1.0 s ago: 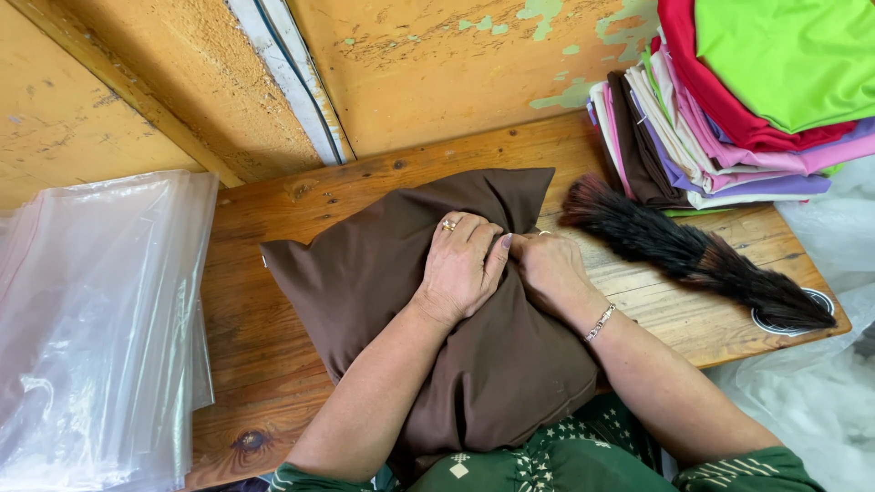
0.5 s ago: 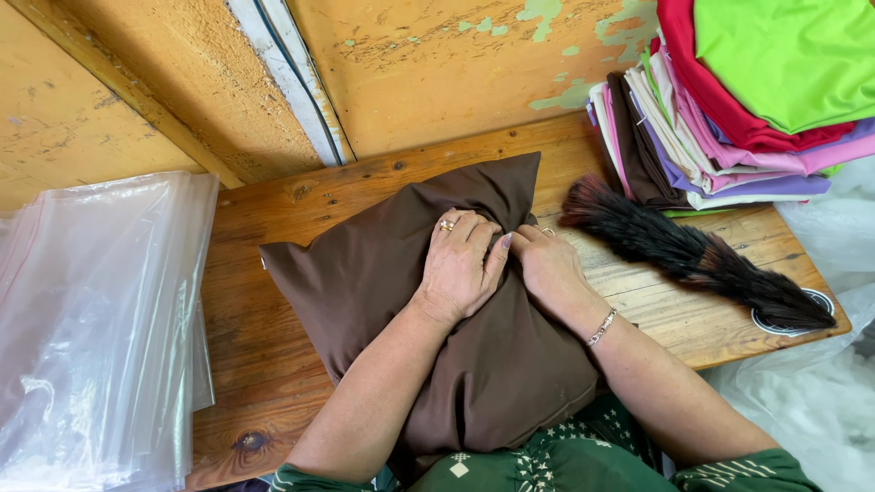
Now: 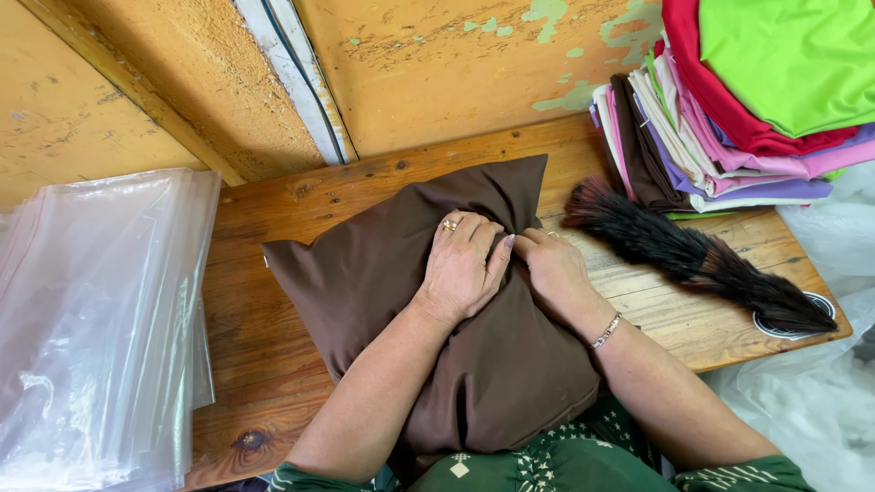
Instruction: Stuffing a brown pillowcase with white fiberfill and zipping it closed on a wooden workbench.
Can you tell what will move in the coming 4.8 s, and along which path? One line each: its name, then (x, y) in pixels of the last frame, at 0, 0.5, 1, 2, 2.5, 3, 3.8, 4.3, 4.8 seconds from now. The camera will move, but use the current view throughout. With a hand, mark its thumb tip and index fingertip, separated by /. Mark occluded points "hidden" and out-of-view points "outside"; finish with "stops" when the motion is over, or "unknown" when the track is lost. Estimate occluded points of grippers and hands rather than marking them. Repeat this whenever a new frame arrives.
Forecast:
brown stuffed pillow: (437, 302) (439, 304) (437, 301) (438, 297) (438, 302) (442, 289) (452, 272) stops
left hand: (511, 240)/(500, 231) (512, 243)/(503, 231) (497, 248)/(489, 246) (488, 272)/(490, 232) (516, 270)/(494, 223) (516, 257)/(486, 213) (556, 371)/(547, 299) (502, 387)/(503, 290) (507, 352)/(502, 337)
right hand: (520, 250)/(517, 258) (521, 262)/(526, 261) (514, 259)/(506, 245) (520, 287)/(510, 243) (536, 342)/(550, 277) (523, 345)/(522, 285) (548, 301)/(563, 297) (560, 335)/(576, 272) (555, 347)/(552, 309)

